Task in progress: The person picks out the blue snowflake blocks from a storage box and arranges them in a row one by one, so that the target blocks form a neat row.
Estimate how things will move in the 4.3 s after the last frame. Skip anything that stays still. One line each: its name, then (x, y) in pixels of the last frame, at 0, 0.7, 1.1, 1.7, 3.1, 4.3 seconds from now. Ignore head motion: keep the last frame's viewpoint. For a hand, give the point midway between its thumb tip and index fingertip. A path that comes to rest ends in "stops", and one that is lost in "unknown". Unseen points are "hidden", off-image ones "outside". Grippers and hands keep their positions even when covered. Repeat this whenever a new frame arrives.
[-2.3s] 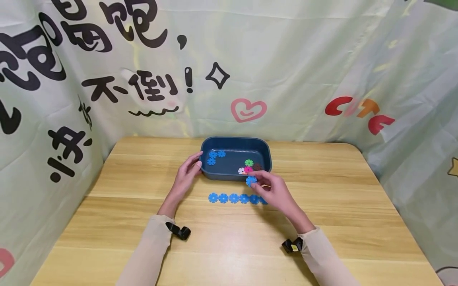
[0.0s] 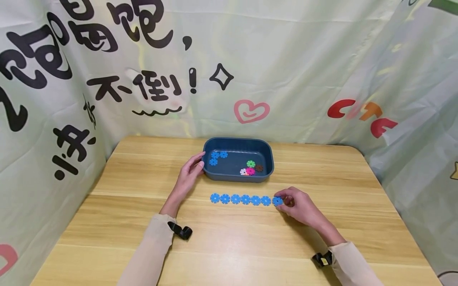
right hand: (281, 203) (279, 204) (281, 201) (267, 189) (233, 152) (225, 155)

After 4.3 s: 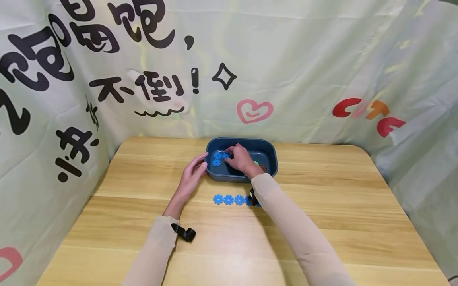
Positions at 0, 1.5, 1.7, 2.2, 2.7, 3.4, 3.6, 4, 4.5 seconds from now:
blue snowflake block: (226, 156) (228, 154) (228, 155) (232, 157) (236, 164) (247, 173) (250, 176) (257, 183) (269, 190)
right hand: (228, 156) (230, 152) (231, 153) (235, 158) (239, 166) (249, 175) (253, 178) (260, 185) (271, 193)

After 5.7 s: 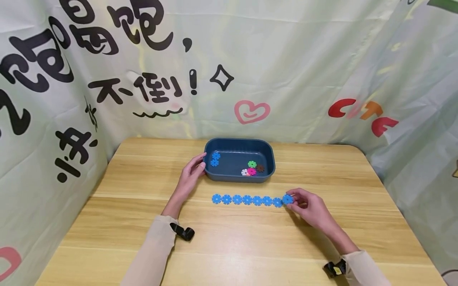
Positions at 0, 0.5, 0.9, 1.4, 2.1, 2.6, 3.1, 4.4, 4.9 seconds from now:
right hand: (291, 202) (294, 205) (292, 205) (291, 205) (291, 205) (280, 191) (265, 179) (233, 163) (226, 159)

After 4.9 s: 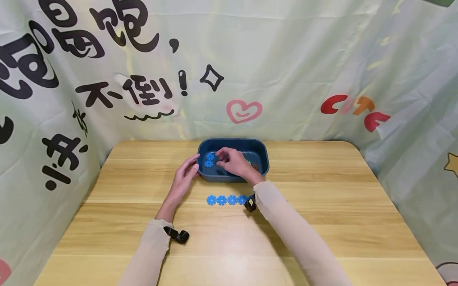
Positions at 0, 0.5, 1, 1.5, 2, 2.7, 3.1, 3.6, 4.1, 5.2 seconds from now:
blue snowflake block: (209, 164) (209, 164) (206, 168) (208, 167) (210, 159) (221, 157) (226, 159) (233, 165) (245, 168) (272, 187)
right hand: (220, 160) (212, 163) (209, 167) (212, 165) (214, 156) (224, 154) (228, 159) (235, 166) (248, 170) (275, 188)

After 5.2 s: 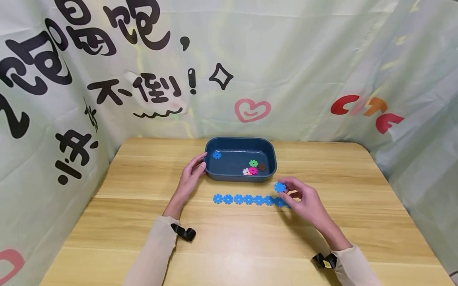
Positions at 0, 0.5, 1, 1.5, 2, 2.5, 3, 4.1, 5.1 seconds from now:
blue snowflake block: (281, 188) (292, 192) (301, 200) (302, 204) (301, 205) (300, 205) hidden (301, 205) (301, 205)
right hand: (283, 189) (295, 194) (305, 202) (305, 206) (304, 206) (304, 203) (289, 191) (249, 168) (227, 151)

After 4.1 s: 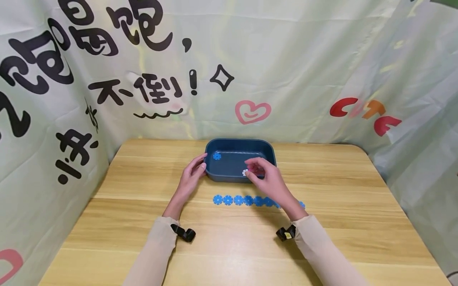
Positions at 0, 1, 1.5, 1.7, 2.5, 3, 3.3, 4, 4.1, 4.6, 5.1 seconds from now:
blue snowflake block: (217, 156) (217, 156) (217, 156) (216, 156) (216, 163) (216, 161) (219, 160) (226, 157) (227, 157) (231, 161) (242, 170)
right hand: (249, 169) (227, 152) (222, 154) (220, 155) (219, 163) (220, 160) (222, 158) (227, 155) (228, 155) (232, 160) (245, 171)

